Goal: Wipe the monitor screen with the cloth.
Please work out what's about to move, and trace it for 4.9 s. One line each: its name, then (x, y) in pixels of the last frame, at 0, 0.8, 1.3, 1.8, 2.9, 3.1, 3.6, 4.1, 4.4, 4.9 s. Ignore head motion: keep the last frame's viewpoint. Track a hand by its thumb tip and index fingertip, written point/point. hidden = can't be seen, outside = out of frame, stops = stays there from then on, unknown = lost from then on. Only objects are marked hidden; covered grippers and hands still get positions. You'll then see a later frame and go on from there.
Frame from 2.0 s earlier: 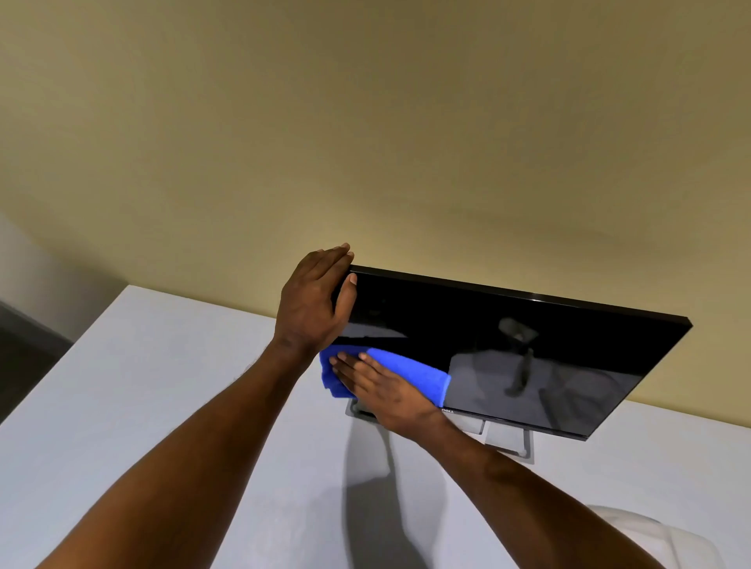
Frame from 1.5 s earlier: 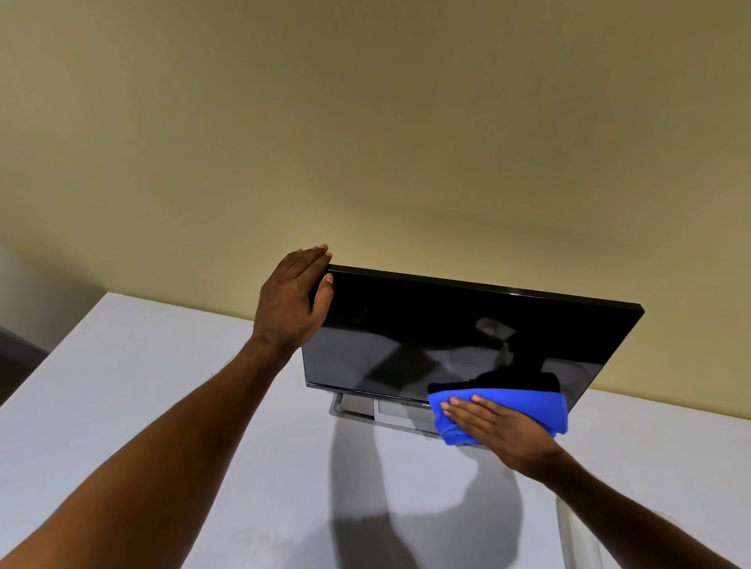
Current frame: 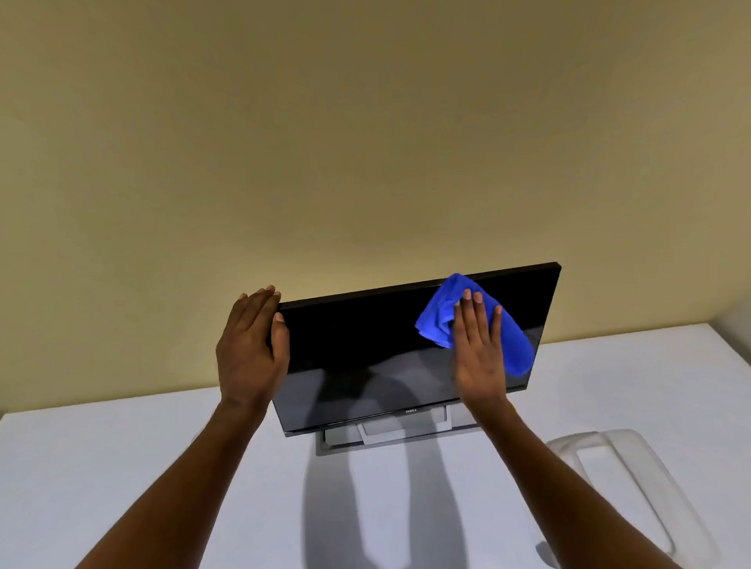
blue microfiber cloth: (472, 323) (388, 399) (467, 371) (510, 309) (418, 311) (509, 296) (416, 318) (362, 369) (396, 402) (487, 398)
right hand: (471, 340)/(469, 295) (405, 378)/(428, 382) (484, 368)/(484, 363) (518, 300)/(552, 294) (410, 317)/(401, 272) (511, 317)/(517, 262) (402, 339)/(395, 285) (371, 379)/(319, 372) (405, 418)/(372, 420) (516, 430)/(479, 431)

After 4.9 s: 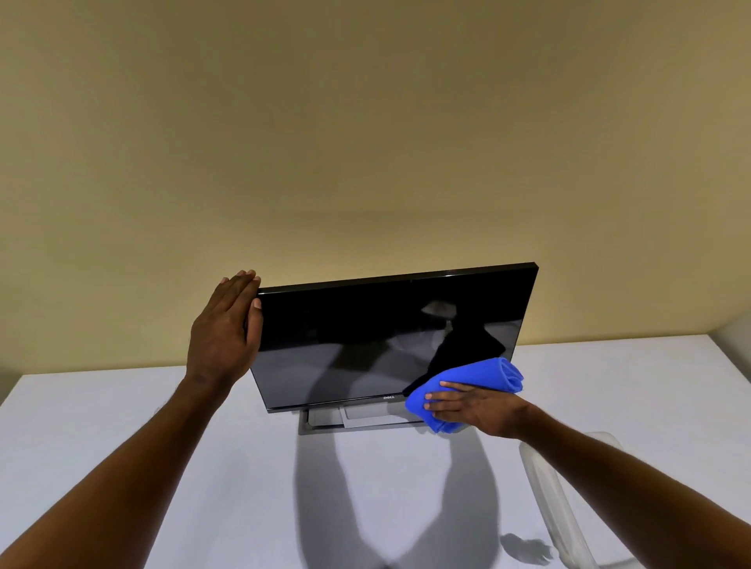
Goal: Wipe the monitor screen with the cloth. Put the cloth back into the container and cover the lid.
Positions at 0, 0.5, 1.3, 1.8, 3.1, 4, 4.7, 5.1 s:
blue microfiber cloth: (464, 391) (535, 386) (548, 426) (617, 466) (594, 502) (597, 500) (601, 508) (601, 508)
left hand: (250, 300)/(251, 279) (256, 308)/(243, 276) (299, 358)/(274, 323) (407, 460)/(389, 422) (451, 547)/(433, 507) (452, 550)/(433, 507) (454, 552)/(435, 509) (471, 559)/(436, 510)
right hand: (489, 423)/(453, 422) (528, 404)/(488, 397) (562, 397)/(540, 399) (630, 482)/(607, 449) (613, 519)/(598, 512) (601, 557)/(594, 557) outside/(575, 525) outside/(541, 530)

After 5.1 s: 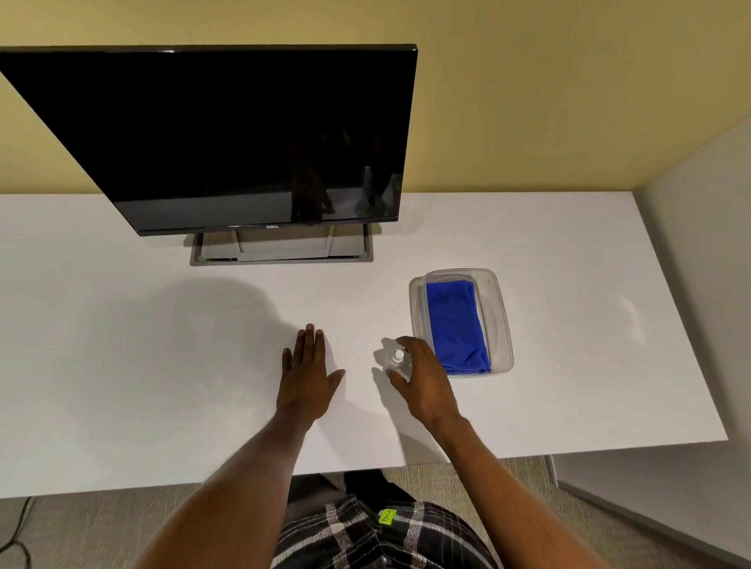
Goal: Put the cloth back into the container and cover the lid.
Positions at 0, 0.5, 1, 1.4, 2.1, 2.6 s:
small clear spray bottle: (398, 357) (406, 345) (501, 348) (500, 362) stops
right hand: (388, 370)/(398, 342) (397, 350)/(407, 331) (493, 351)/(502, 335) (493, 365)/(502, 352) (500, 363)/(505, 357) (489, 366)/(510, 349)

